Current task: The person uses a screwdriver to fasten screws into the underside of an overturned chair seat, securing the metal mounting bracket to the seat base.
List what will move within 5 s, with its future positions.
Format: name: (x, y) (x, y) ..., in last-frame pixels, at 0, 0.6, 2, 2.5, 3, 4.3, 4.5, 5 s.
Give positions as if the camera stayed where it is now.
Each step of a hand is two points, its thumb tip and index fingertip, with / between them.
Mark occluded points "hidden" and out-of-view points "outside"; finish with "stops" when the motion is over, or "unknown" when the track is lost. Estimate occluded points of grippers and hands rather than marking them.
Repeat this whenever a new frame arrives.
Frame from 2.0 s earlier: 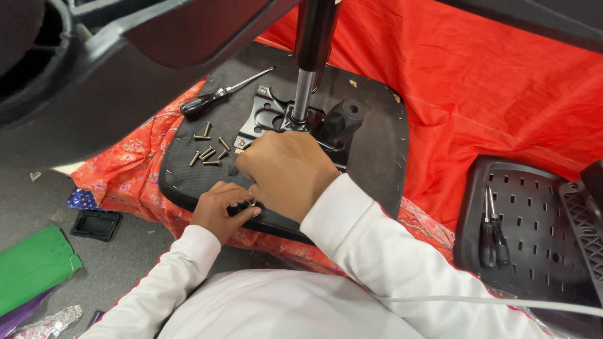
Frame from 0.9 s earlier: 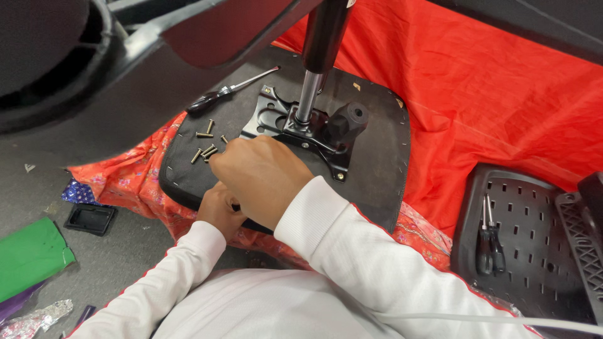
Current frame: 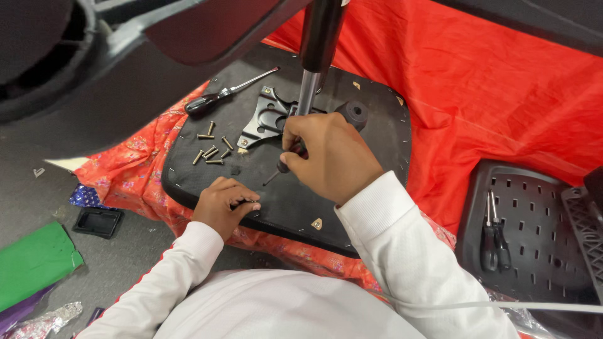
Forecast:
small dark-handled screwdriver: (285, 165) (328, 181) (333, 181) (327, 180) (319, 166) (306, 164) (293, 165) (269, 172)
brass-colored screw: (227, 143) (227, 143) hidden hidden (247, 194) (257, 202) stops
left hand: (257, 208)/(256, 198) (254, 203)/(255, 198) (225, 137)/(216, 133) (232, 137)/(236, 125) (251, 200)/(254, 188) (256, 205)/(261, 186) (254, 205)/(262, 187) (256, 208)/(257, 197)
right hand: (286, 160)/(295, 152) (331, 178)/(337, 171) (335, 180)/(343, 172) (327, 182)/(332, 167) (311, 173)/(317, 153) (291, 174)/(295, 151) (282, 177)/(286, 154) (262, 185)/(267, 164)

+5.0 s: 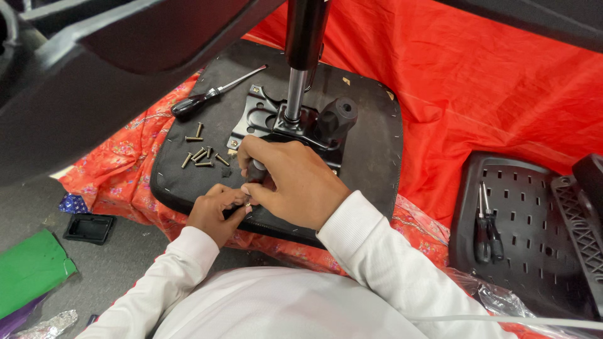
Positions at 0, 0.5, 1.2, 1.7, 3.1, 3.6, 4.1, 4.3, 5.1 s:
small dark-handled screwdriver: (254, 174) (252, 173) (242, 169) (236, 167) hidden hidden hidden hidden hidden
right hand: (248, 188)/(251, 167) (246, 186)/(250, 164) (234, 190)/(225, 178) (230, 180)/(243, 158) (231, 194)/(221, 166) (216, 191)/(222, 164) (225, 192)/(240, 159) (225, 194)/(221, 168) (227, 185)/(231, 166)

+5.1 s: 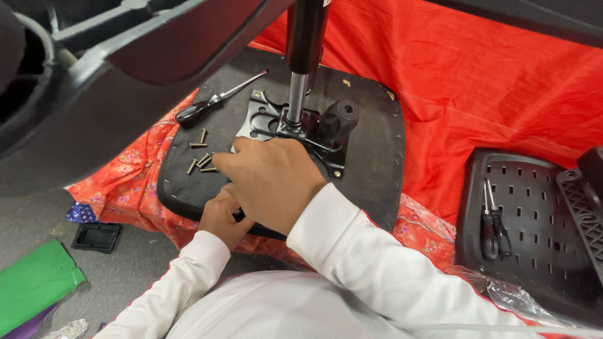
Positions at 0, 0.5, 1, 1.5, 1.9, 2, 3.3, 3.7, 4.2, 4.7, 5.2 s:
right hand: (231, 189)/(235, 170) (240, 190)/(229, 177) (241, 204)/(232, 168) (238, 198)/(235, 178) (235, 209)/(230, 187) (227, 202)/(225, 189) (239, 201)/(233, 180) (239, 208)/(231, 181) (226, 196)/(212, 171) (215, 197)/(227, 176) (216, 191)/(233, 177)

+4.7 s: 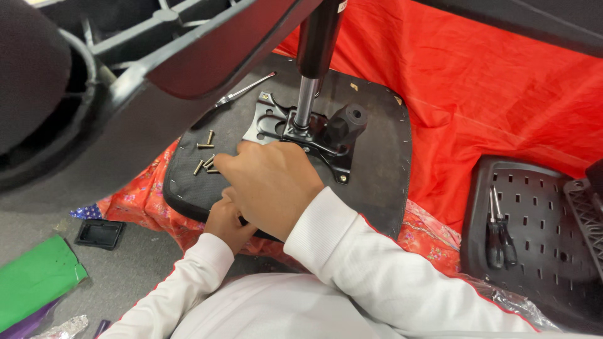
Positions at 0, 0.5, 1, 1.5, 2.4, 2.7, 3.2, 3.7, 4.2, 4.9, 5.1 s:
left hand: (261, 219)/(262, 209) (258, 219)/(258, 212) (259, 220)/(259, 210) (255, 218)/(254, 207) (254, 215)/(258, 208) (260, 216)/(249, 201) (259, 218)/(260, 209) stops
right hand: (227, 198)/(239, 178) (228, 192)/(245, 179) (225, 194)/(251, 181) (235, 198)/(252, 171) (240, 201)/(236, 174) (231, 195)/(251, 189) (226, 201)/(249, 176) (243, 207)/(246, 171) (250, 190)/(246, 173) (244, 200)/(241, 168) (234, 192)/(252, 178)

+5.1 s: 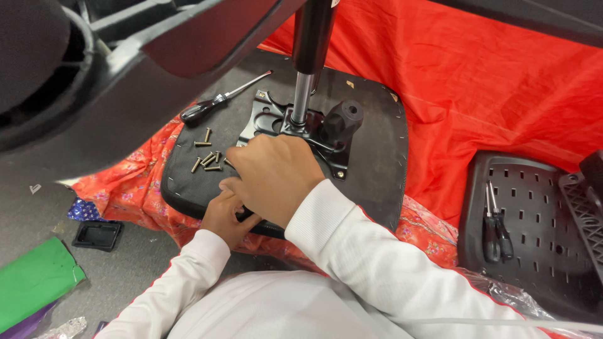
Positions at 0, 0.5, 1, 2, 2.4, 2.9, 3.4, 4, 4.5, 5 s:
left hand: (261, 214)/(256, 202) (259, 213)/(254, 200) (255, 214)/(255, 202) (259, 215)/(258, 199) (259, 215)/(258, 199) (261, 214)/(256, 204) (256, 217)/(254, 199) (246, 221)/(240, 193) (246, 220)/(242, 199) (250, 219)/(246, 204)
right hand: (232, 187)/(250, 173) (227, 190)/(250, 164) (245, 193)/(239, 165) (229, 184)/(242, 171) (234, 185)/(244, 172) (242, 180)/(254, 171) (232, 183)/(249, 174) (234, 195)/(238, 160) (236, 205)/(230, 190) (223, 194)/(241, 183)

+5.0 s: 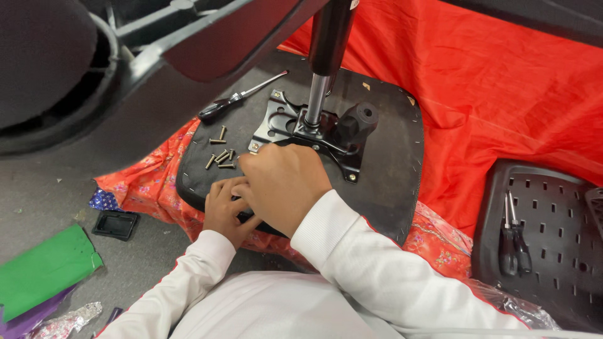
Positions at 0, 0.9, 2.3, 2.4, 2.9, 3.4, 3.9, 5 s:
right hand: (240, 188)/(257, 179) (245, 181)/(253, 170) (249, 184)/(259, 174) (241, 190)/(264, 183) (238, 188)/(264, 173) (244, 198)/(261, 174) (251, 197)/(260, 168) (260, 187)/(261, 169)

